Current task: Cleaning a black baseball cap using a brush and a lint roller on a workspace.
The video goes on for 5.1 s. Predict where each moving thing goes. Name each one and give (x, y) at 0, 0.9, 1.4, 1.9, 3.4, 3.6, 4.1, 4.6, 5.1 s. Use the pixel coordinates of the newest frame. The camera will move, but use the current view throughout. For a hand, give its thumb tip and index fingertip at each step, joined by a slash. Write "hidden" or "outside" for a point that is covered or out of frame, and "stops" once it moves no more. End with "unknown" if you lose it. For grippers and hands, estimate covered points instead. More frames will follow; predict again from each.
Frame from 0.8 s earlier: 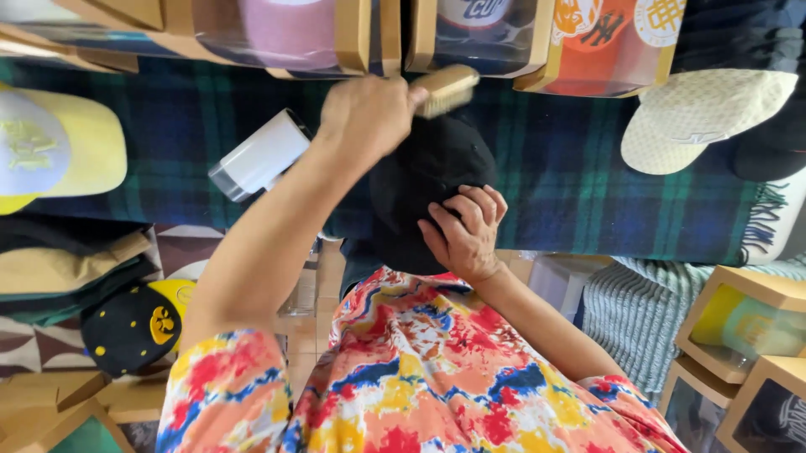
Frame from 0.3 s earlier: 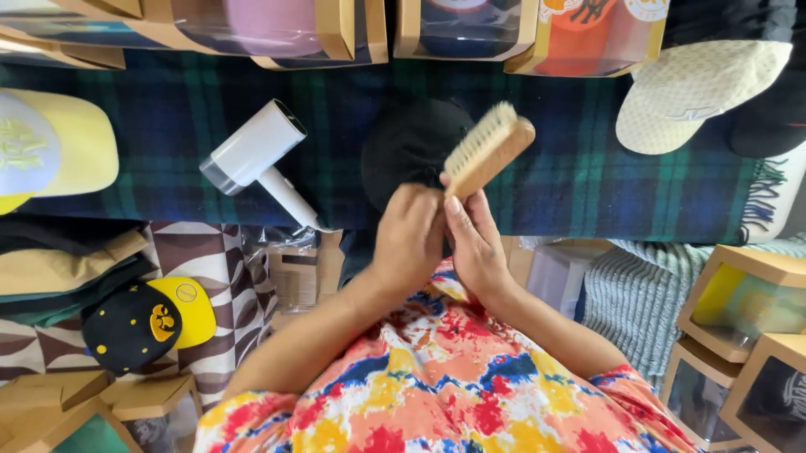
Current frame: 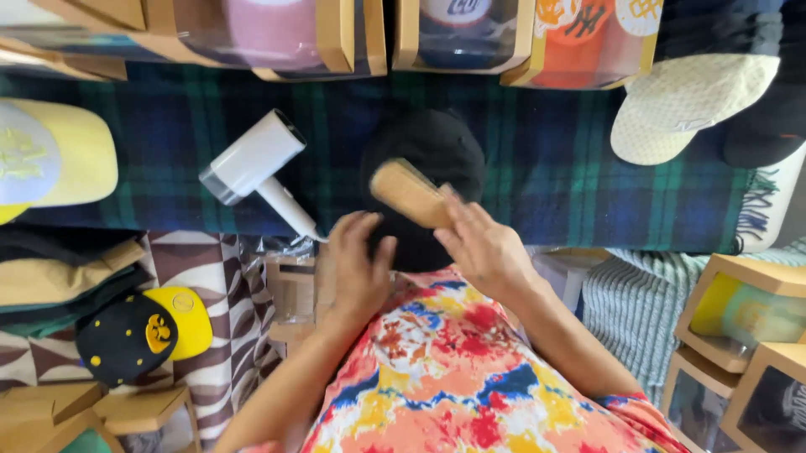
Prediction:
wooden bristle brush: (413, 195) (504, 163) (446, 219) (525, 186) (481, 145) (493, 170) (447, 181) (380, 261) (403, 279)
plain black baseball cap: (426, 170) (422, 184) (420, 180) (424, 186) (420, 191) (424, 192) (418, 188) (426, 180) (426, 178)
left hand: (389, 240)/(376, 216) (376, 239)/(371, 228) (378, 237)/(376, 228) (378, 239)/(376, 230) (376, 237)/(376, 235) (379, 238)/(379, 235) (377, 238)/(379, 233) (338, 230)/(382, 241) (373, 229)/(377, 232)
right hand: (432, 232)/(439, 196) (514, 192)/(519, 182) (473, 241)/(490, 235) (532, 219)/(536, 217) (502, 165)/(501, 165) (504, 187)/(492, 204) (456, 219)/(479, 230) (389, 286)/(411, 283) (422, 292)/(430, 281)

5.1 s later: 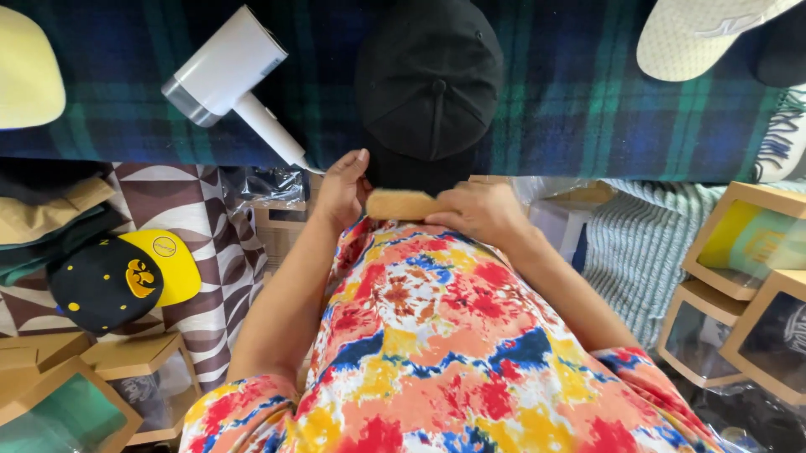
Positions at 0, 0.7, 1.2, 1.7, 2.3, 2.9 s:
wooden bristle brush: (403, 205) (550, 121) (459, 157) (545, 101) (509, 67) (481, 99)
left hand: (368, 152)/(373, 156) (368, 161)/(370, 157) (382, 167)/(379, 163) (373, 167)/(373, 166) (367, 167)/(366, 168) (377, 164)/(371, 166)
right hand: (424, 219)/(432, 208) (553, 156)/(566, 158) (479, 181)/(510, 186) (535, 138)/(522, 153) (517, 113)/(518, 99) (502, 149)/(514, 124)

